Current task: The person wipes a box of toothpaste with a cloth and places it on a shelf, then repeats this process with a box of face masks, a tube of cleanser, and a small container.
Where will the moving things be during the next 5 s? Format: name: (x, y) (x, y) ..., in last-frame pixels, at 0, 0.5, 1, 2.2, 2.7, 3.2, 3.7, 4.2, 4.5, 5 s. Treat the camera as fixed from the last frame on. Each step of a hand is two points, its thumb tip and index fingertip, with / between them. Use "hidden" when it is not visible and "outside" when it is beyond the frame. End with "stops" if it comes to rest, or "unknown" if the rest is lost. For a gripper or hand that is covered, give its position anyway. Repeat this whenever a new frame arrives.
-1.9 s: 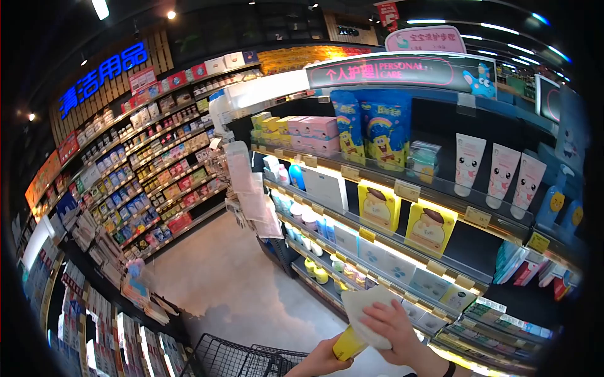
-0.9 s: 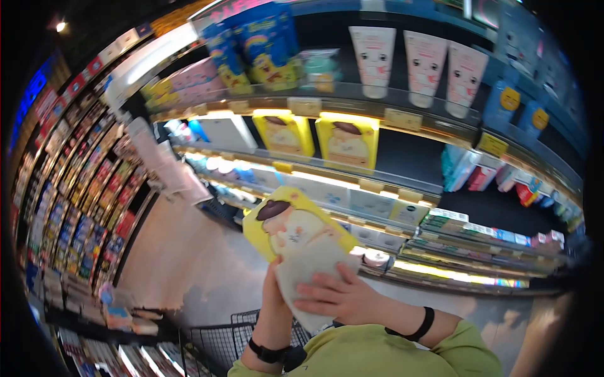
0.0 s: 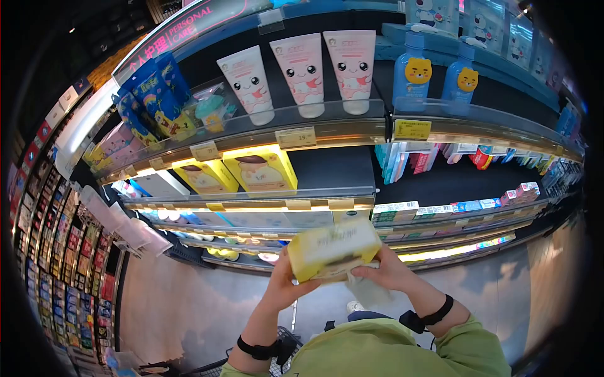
white cleaning cloth: (368, 290) (376, 207) (380, 199) (386, 198) (385, 203) (387, 245) (305, 292) (303, 319) (293, 306) (277, 222)
yellow face mask box: (333, 250) (336, 181) (338, 165) (346, 167) stops
left hand: (318, 285)/(306, 246) (317, 188)/(308, 171) (315, 182)/(308, 179) (316, 173)/(314, 167) (315, 178)/(313, 166) (253, 304)/(249, 296) (238, 355)/(221, 345) (246, 361)/(230, 349) (242, 361)/(227, 351) (230, 341)/(218, 331)
right hand: (352, 273)/(353, 244) (370, 186)/(367, 160) (365, 177)/(365, 158) (369, 174)/(372, 163) (371, 175)/(375, 161) (384, 220)/(384, 216) (300, 294)/(307, 288) (287, 310)/(294, 303) (279, 291)/(288, 283) (274, 194)/(295, 169)

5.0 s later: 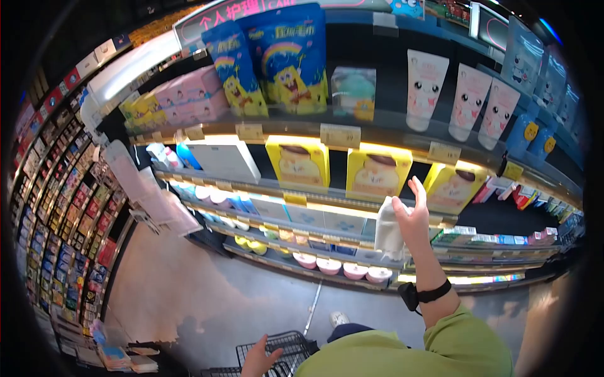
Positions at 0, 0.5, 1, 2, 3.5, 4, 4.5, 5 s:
white cleaning cloth: (389, 229) (398, 205) (401, 218) (289, 254) (268, 267) (290, 256) (331, 264) (275, 266)
yellow face mask box: (378, 173) (376, 175) (366, 198) hidden (253, 239) (261, 262) (278, 263) (245, 236)
left hand: (283, 351)/(265, 337) (311, 307)/(297, 285) (306, 298)/(298, 276) (302, 290)/(290, 273) (228, 264)/(255, 250) (233, 260)/(260, 248) (241, 264)/(259, 256) (263, 295)/(268, 254)
right hand: (396, 200)/(415, 180) (392, 176)/(400, 164) (388, 215)/(392, 194) (297, 301)/(272, 281) (287, 305)/(257, 289) (311, 285)/(281, 275) (318, 273)/(314, 255) (282, 316)/(264, 285)

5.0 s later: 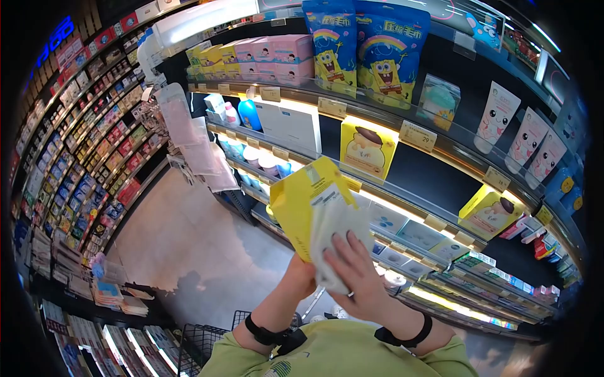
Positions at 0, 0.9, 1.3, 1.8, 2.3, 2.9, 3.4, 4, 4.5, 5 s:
white cleaning cloth: (340, 238) (368, 268) (313, 257) (384, 239) (397, 287) (435, 274) (453, 221) (445, 224) (467, 247) (478, 256)
yellow face mask box: (310, 203) (302, 219) (312, 217) (307, 221) (392, 246) (415, 216) (434, 184) (435, 179) stops
left hand: (319, 264)/(325, 226) (280, 248)/(302, 220) (285, 235)/(313, 217) (314, 256)/(314, 232) (374, 290)/(371, 233) (401, 214)/(398, 206) (424, 164)/(421, 159) (422, 171)/(420, 160) (415, 193)/(412, 164) (475, 235)/(474, 199)
right hand: (328, 289)/(326, 253) (377, 261)/(365, 256) (335, 285)/(310, 275) (389, 246)/(385, 240) (391, 267)/(407, 250) (432, 243)/(441, 232) (452, 190)/(452, 191) (450, 192)/(453, 190) (469, 228)/(472, 217) (492, 241)/(503, 231)

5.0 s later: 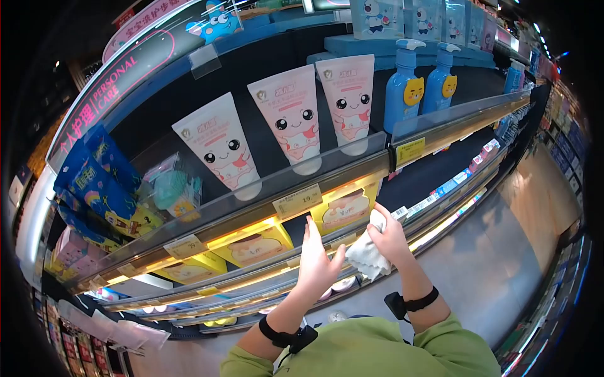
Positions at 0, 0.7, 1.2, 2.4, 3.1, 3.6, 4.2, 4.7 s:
white cleaning cloth: (369, 253) (392, 250) (409, 254) (205, 330) (270, 359) outside outside outside
pale pink cartoon-face cleanser tube: (221, 148) (221, 148) (222, 146) (221, 374) outside outside outside outside
left hand: (343, 248)/(309, 219) (247, 235)/(198, 207) (251, 175)/(190, 149) outside/(219, 338) outside/(242, 374) outside/(246, 369) outside outside
right hand: (371, 226)/(376, 202) (399, 227)/(399, 212) (419, 231)/(418, 216) (238, 372)/(209, 335) (267, 360)/(272, 351) outside outside/(242, 375) outside

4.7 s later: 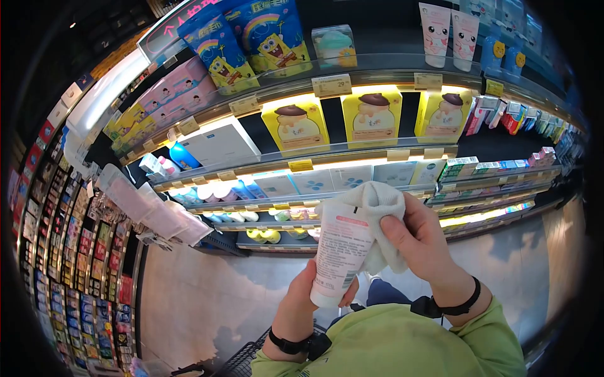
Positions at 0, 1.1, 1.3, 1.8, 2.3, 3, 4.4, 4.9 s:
white cleaning cloth: (379, 221) (398, 213) (405, 194) (337, 242) (334, 237) (381, 211) (387, 187) (355, 235)
pale pink cartoon-face cleanser tube: (340, 253) (356, 256) (340, 237) (305, 222) (301, 229) (310, 223) (361, 236) (349, 235)
left hand: (301, 257)/(358, 261) (314, 265)/(371, 271) (305, 246)/(360, 245) (289, 226)/(320, 215) (291, 230)/(321, 219) (324, 232)/(312, 211) (293, 249)/(343, 221) (289, 243)/(335, 220)
right hand: (385, 221)/(371, 197) (403, 197)/(381, 196) (421, 207)/(417, 180) (365, 270)/(347, 258) (353, 267)/(344, 262) (392, 228)/(390, 203) (396, 230)/(376, 210) (367, 271)/(348, 260)

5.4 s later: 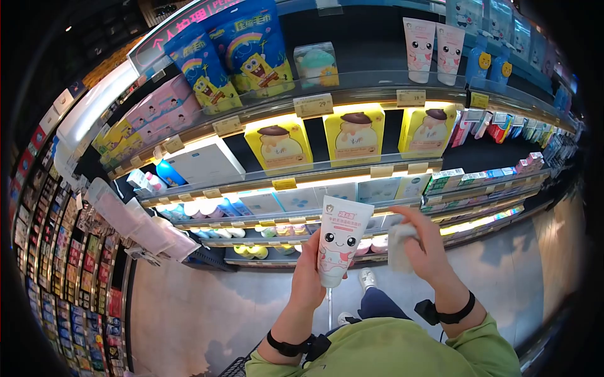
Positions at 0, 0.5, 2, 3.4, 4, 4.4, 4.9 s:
white cleaning cloth: (400, 247) (418, 184) (408, 96) (460, 101) (452, 128) (327, 207) (315, 218)
pale pink cartoon-face cleanser tube: (341, 240) (387, 148) (370, 43) stops
pink cartoon-face cleanser tube: (419, 49) (419, 49) (419, 49) (437, 52) (346, 152) (335, 202) (317, 273)
left hand: (294, 240)/(326, 225) (378, 165)/(367, 136) (373, 59)/(355, 36) (434, 67)/(424, 37) (320, 155)/(343, 150) (324, 243)/(322, 215) (278, 266)/(307, 231)
right hand: (412, 238)/(397, 212) (401, 156)/(397, 130) (394, 73)/(395, 53) (457, 87)/(452, 52) (465, 147)/(464, 122) (338, 260)/(309, 222) (329, 278)/(303, 235)

